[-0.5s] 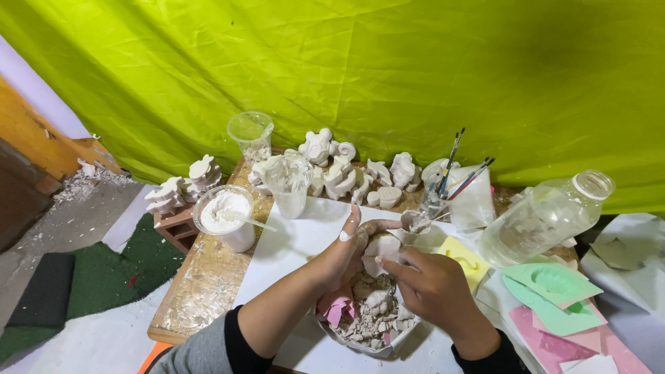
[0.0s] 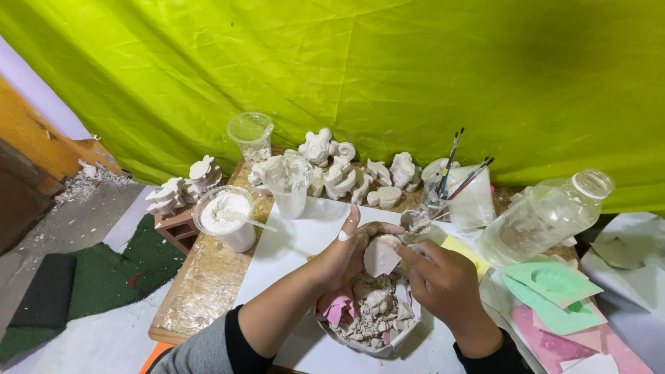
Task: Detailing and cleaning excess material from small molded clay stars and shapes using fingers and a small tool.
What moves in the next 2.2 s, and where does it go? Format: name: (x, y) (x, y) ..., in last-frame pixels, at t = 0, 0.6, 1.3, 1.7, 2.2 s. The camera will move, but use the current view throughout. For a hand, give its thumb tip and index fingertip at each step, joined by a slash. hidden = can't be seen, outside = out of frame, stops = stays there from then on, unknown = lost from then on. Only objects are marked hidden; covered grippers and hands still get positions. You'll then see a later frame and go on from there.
right hand: (413, 265)/(395, 250) (417, 267)/(399, 249) (418, 268)/(402, 252) (417, 268)/(400, 248) (425, 264)/(408, 243)

